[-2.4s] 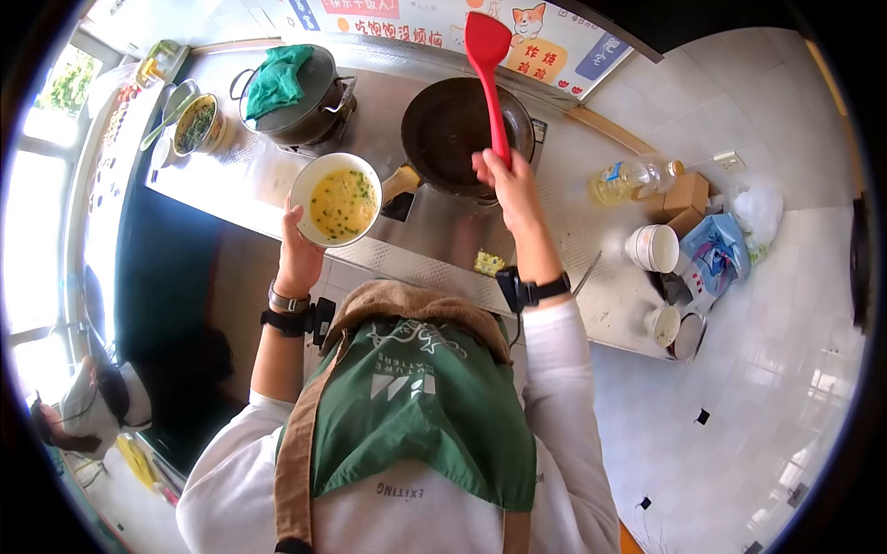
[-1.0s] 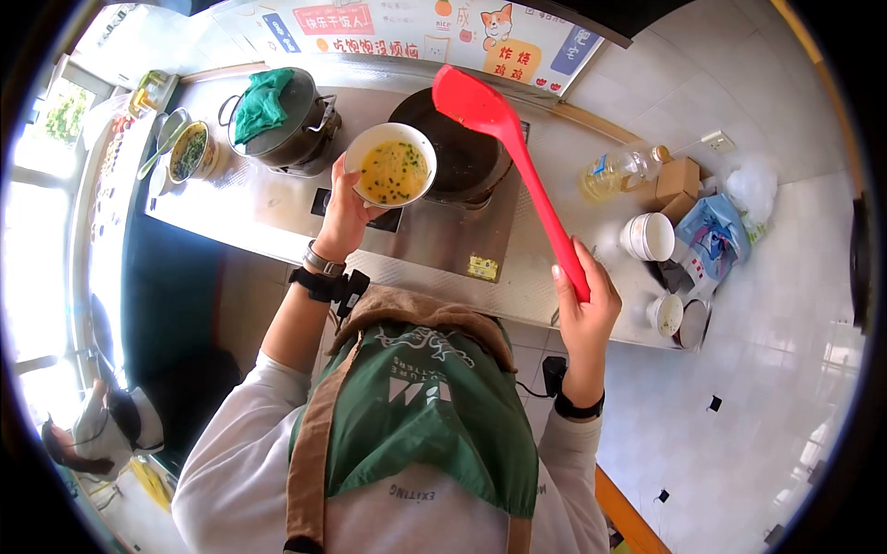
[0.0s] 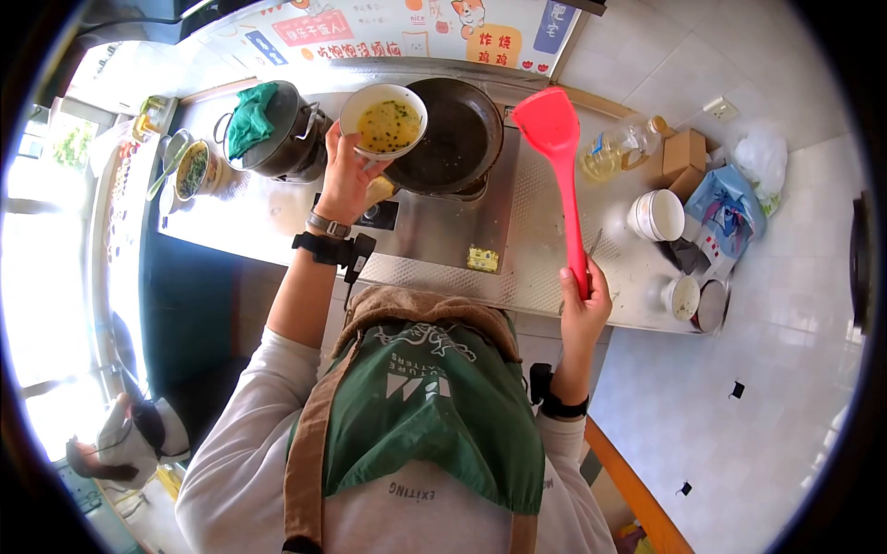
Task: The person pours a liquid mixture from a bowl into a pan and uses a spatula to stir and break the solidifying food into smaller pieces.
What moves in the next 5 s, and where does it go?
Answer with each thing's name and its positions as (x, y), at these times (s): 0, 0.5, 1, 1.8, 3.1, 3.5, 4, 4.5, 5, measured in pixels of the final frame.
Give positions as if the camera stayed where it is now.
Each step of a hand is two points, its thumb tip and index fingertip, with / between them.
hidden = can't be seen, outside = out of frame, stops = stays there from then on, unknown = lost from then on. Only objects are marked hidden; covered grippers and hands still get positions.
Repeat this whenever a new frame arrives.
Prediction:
white ceramic bowl: (383, 122) (401, 124) (404, 127) (402, 123) (409, 83) (410, 77) (412, 74) (414, 71) (393, 101)
red silicone spatula: (565, 177) (578, 187) (580, 192) (578, 192) (523, 165) (524, 161) (525, 160) (525, 159) (514, 152)
left hand: (357, 128)/(352, 115) (388, 129)/(369, 116) (396, 130)/(372, 117) (405, 128)/(383, 108) (387, 128)/(419, 86) (382, 121)/(423, 85) (381, 116)/(423, 83) (381, 113)/(426, 82) (392, 115)/(374, 74)
right hand: (566, 267)/(580, 252) (575, 273)/(588, 259) (577, 275)/(591, 261) (575, 274)/(587, 261) (542, 250)/(555, 231) (540, 247)/(555, 229) unknown

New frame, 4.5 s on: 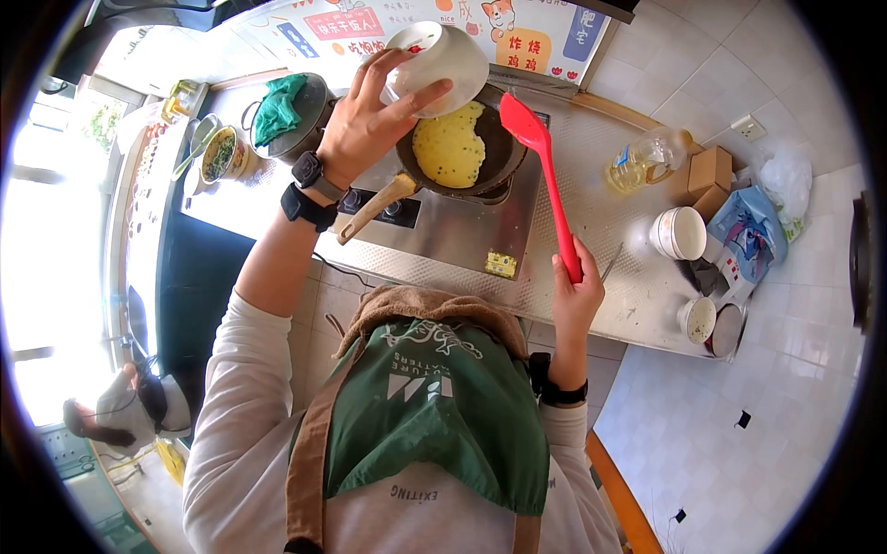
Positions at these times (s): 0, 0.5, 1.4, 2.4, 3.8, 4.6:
white ceramic bowl: (438, 69) (420, 99) (425, 109) (428, 89) (568, 268) (558, 258)
red silicone spatula: (547, 165) (537, 157) (484, 153) (504, 162) (535, 142) (508, 160)
left hand: (405, 109)/(449, 80) (417, 113)/(401, 70) (421, 110)/(411, 79) (430, 97)/(413, 61) (554, 255)/(558, 238) (340, 222)/(341, 212)
right hand: (559, 253)/(575, 237) (556, 243)/(571, 223) (519, 224)/(528, 197) (529, 226)/(539, 206) (561, 216)/(573, 199) (523, 235)/(532, 228)

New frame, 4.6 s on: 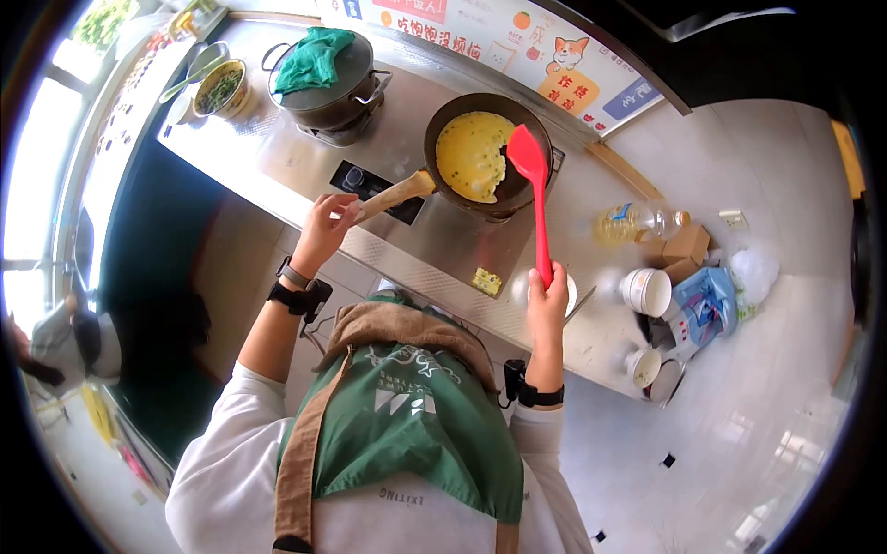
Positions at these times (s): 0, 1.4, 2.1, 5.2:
left hand: (355, 205)/(356, 194) (394, 201)/(387, 218) (394, 201)/(380, 216) (395, 204)/(382, 210)

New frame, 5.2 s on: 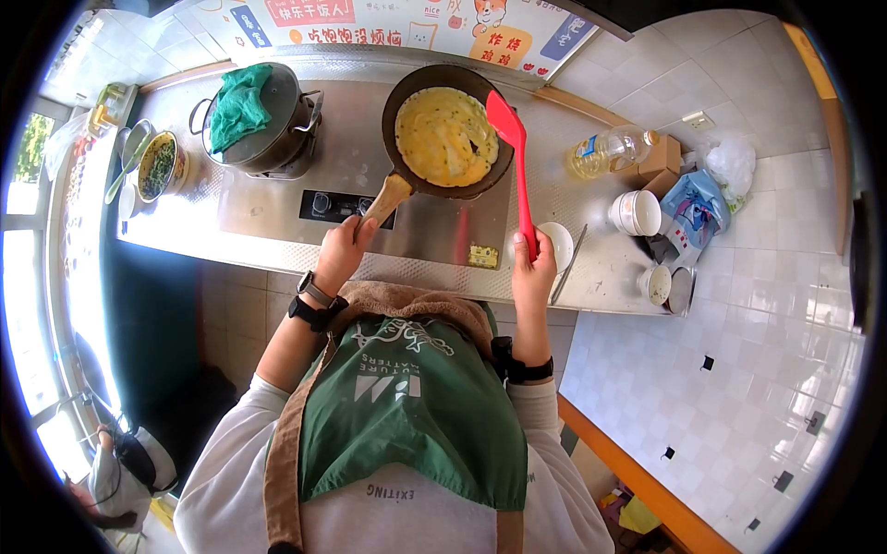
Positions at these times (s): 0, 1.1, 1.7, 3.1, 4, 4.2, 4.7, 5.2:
red silicone spatula: (520, 163) (521, 162) (522, 156) (504, 137) (455, 123) (444, 125) (517, 170) (465, 182)
right hand: (519, 230)/(527, 225) (520, 230)/(528, 225) (522, 226)/(528, 222) (518, 200)/(529, 178) (479, 168)/(478, 144) (474, 170)/(470, 148) (559, 203)/(549, 183) (493, 232)/(491, 204)

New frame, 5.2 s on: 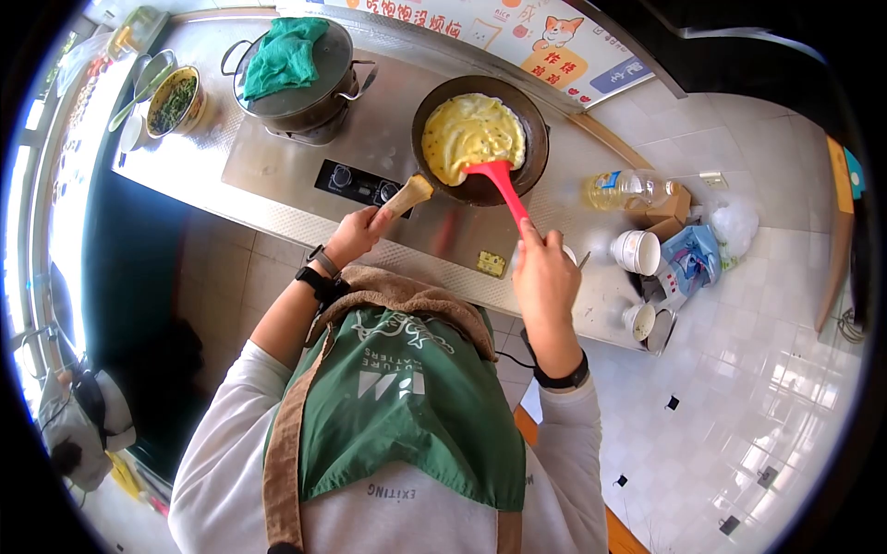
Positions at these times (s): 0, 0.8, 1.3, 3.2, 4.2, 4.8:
red silicone spatula: (509, 194) (522, 146) (529, 150) (535, 153) (537, 165) (559, 157)
dark frying pan with wooden handle: (480, 140) (492, 141) (496, 143) (501, 143) (498, 136) (485, 128)
left hand: (390, 208)/(382, 225) (397, 213)/(381, 224) (401, 213)/(384, 222) (407, 212)/(388, 220) (408, 183)/(401, 211) (397, 181)/(393, 211)
right hand: (525, 248)/(529, 221) (532, 200)/(537, 176) (539, 205)/(546, 182) (543, 210)/(550, 187) (555, 207)/(559, 187) (572, 211)/(581, 190)

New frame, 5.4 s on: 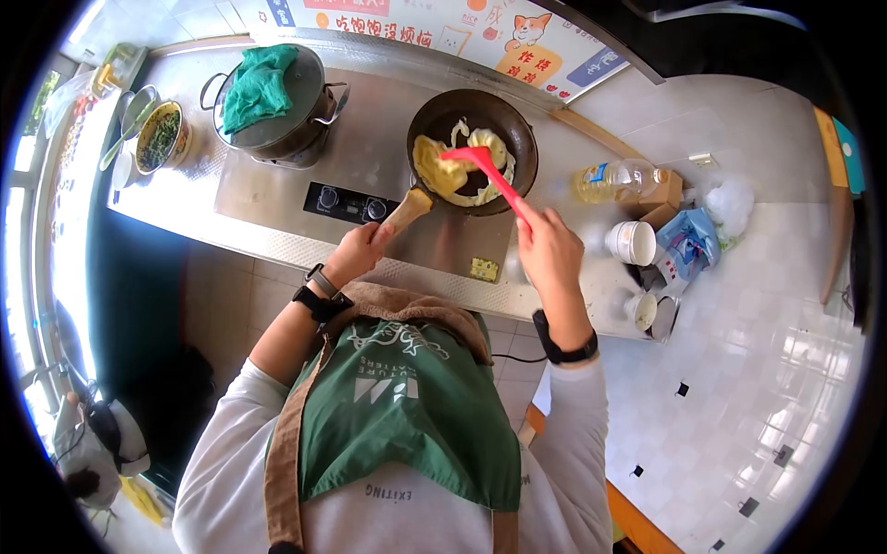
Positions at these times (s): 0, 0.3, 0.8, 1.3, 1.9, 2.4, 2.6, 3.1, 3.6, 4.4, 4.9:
red silicone spatula: (493, 176) (487, 165) (500, 210) (506, 211) (506, 216) (492, 172) (472, 153) (490, 156) (522, 177) (474, 165) (465, 154)
right hand: (522, 218)/(519, 197) (509, 215)/(506, 194) (531, 245)/(526, 225) (537, 240)/(530, 220) (539, 241)/(531, 223) (529, 212)/(522, 196) (512, 193)/(506, 178) (532, 189)/(524, 173) (565, 213)/(557, 196) (511, 193)/(506, 177) (500, 179)/(495, 168)

